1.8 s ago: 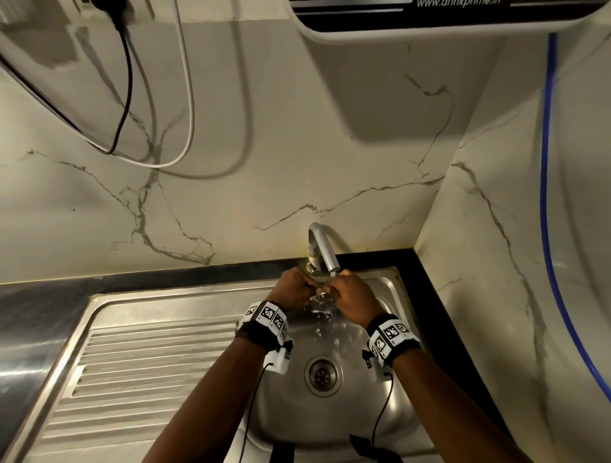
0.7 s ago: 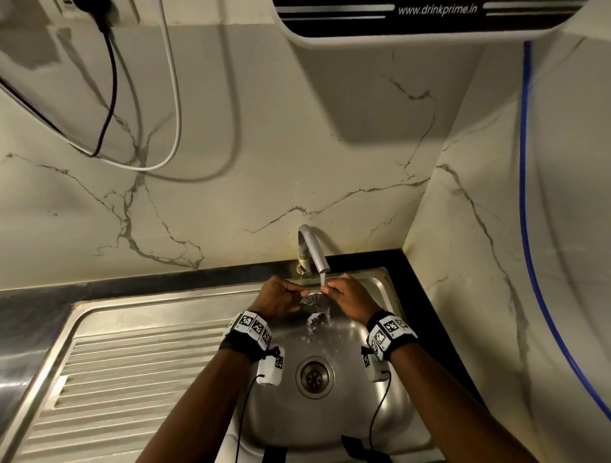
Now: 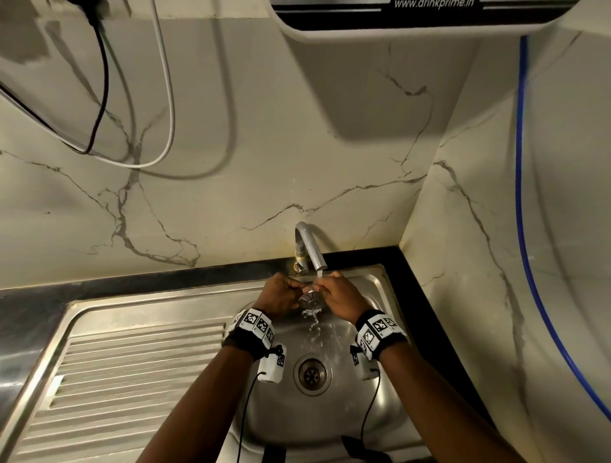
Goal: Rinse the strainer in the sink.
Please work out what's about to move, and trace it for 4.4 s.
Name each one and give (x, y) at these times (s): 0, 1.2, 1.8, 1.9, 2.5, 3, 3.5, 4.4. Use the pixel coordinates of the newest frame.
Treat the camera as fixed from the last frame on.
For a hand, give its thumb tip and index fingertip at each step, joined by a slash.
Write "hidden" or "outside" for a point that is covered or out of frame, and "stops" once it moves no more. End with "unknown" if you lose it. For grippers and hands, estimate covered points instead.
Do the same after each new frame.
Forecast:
left hand: (310, 291)/(313, 293) (309, 291)/(310, 293) (312, 303)/(311, 295) (308, 299)/(308, 295) (309, 301)/(312, 297) (313, 289)/(316, 291) (311, 309)/(315, 309) (316, 302)/(321, 308)
right hand: (316, 287)/(312, 290) (320, 286)/(320, 292) (319, 287)/(317, 291) (321, 284)/(321, 290) (320, 288)/(319, 294) (321, 283)/(319, 292) (325, 325)/(324, 292) (323, 328)/(319, 291)

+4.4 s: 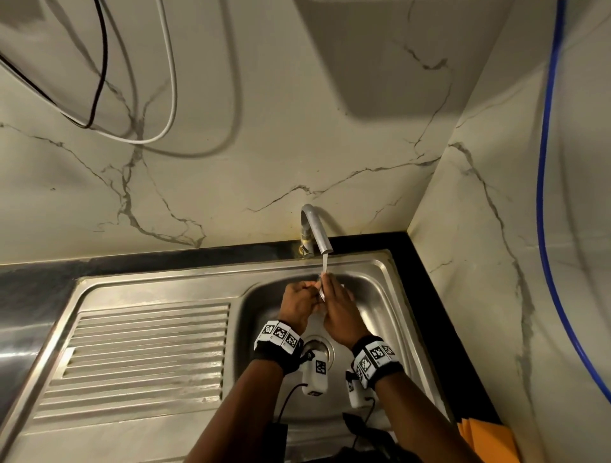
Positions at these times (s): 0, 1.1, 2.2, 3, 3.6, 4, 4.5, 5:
left hand: (320, 285)/(325, 292) (315, 301)/(318, 295) (319, 300)/(319, 300) (317, 301)/(317, 299) (318, 287)/(320, 290) (321, 292)/(325, 291) (319, 285)/(328, 282) (315, 278)/(326, 280)
right hand: (327, 311)/(324, 274) (334, 288)/(329, 280) (325, 304)/(326, 276) (337, 291)/(329, 280) (322, 313)/(318, 273) (324, 302)/(318, 273) (326, 326)/(331, 287) (325, 287)/(317, 270)

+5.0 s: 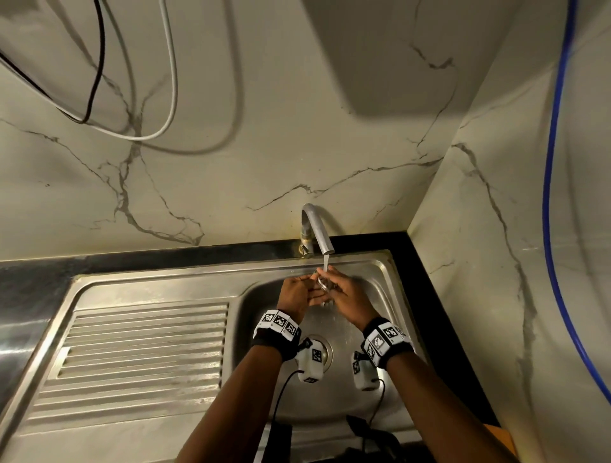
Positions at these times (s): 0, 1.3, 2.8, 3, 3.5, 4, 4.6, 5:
round metal sink strainer: (325, 284) (330, 282) (336, 272) (315, 273) (324, 304) (325, 324) (327, 303) (318, 317)
left hand: (316, 279)/(327, 280) (319, 267)/(321, 273) (326, 276)/(325, 275) (305, 276)/(303, 278) (311, 313)/(306, 310) (312, 332)/(309, 332) (308, 313)/(308, 313) (300, 323)/(299, 327)
right hand: (326, 288)/(318, 270) (327, 307)/(311, 282) (348, 276)/(353, 271) (328, 274)/(329, 267) (340, 307)/(342, 300) (343, 327)/(345, 320) (345, 306)/(348, 305) (337, 323)/(338, 324)

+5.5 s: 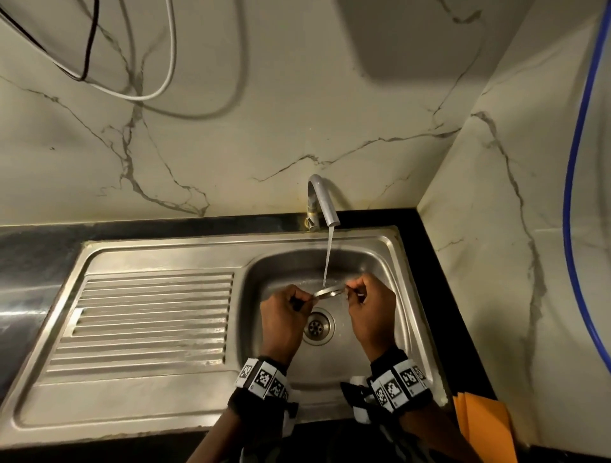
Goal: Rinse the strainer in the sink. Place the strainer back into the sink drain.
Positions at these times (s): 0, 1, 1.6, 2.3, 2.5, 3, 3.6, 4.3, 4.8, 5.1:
round metal sink strainer: (328, 292) (319, 319) (315, 320) (317, 327) stops
left hand: (314, 303)/(310, 304) (313, 318)/(310, 323) (324, 327)/(318, 320) (309, 329)/(306, 324) (305, 328)/(302, 324) (304, 334)/(305, 335) (309, 309)/(307, 301) (308, 236)/(306, 232) (329, 240)/(321, 229) (329, 267)/(326, 245)
right hand: (349, 291)/(351, 290) (332, 315)/(332, 319) (325, 323)/(323, 324) (326, 332)/(322, 318) (326, 331)/(322, 318) (325, 336)/(320, 329) (328, 307)/(326, 306) (326, 259)/(326, 267) (326, 260)/(325, 267) (339, 268)/(334, 266)

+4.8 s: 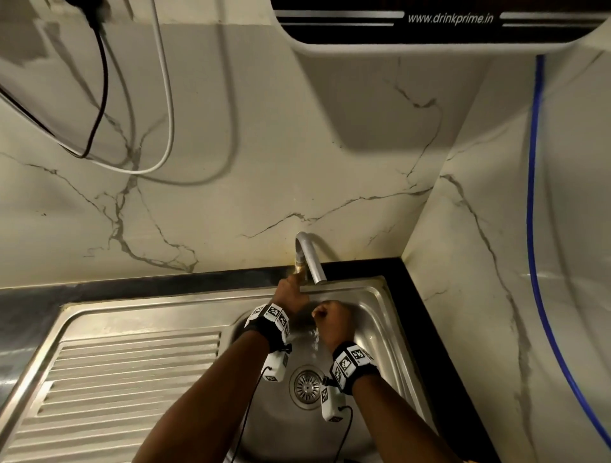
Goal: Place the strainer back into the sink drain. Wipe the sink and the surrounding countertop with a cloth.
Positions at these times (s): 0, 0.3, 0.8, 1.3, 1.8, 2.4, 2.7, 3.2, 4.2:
left hand: (318, 295)/(310, 284) (319, 323)/(315, 299) (390, 435)/(396, 426) outside outside outside outside/(473, 453) outside/(411, 462) outside
right hand: (316, 315)/(315, 322) (329, 323)/(324, 321) (416, 422)/(414, 416) outside outside outside outside outside outside

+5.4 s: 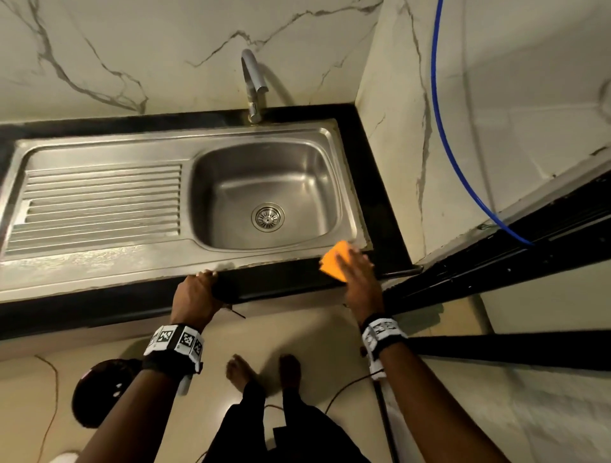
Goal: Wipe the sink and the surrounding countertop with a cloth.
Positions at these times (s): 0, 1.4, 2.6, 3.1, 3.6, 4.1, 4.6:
orange cloth: (340, 262) (244, 280) (251, 271) (132, 268) (265, 258) (144, 268) (211, 268)
left hand: (224, 305)/(217, 288) (149, 324)/(134, 305) (151, 294)/(138, 276) (110, 305)/(94, 275) (140, 290)/(131, 270) (120, 288)/(119, 272) (143, 287)/(151, 264)
right hand: (360, 281)/(340, 257) (258, 304)/(242, 275) (270, 301)/(242, 268) (155, 280)/(112, 269) (287, 282)/(257, 254) (142, 295)/(122, 277) (233, 290)/(201, 271)

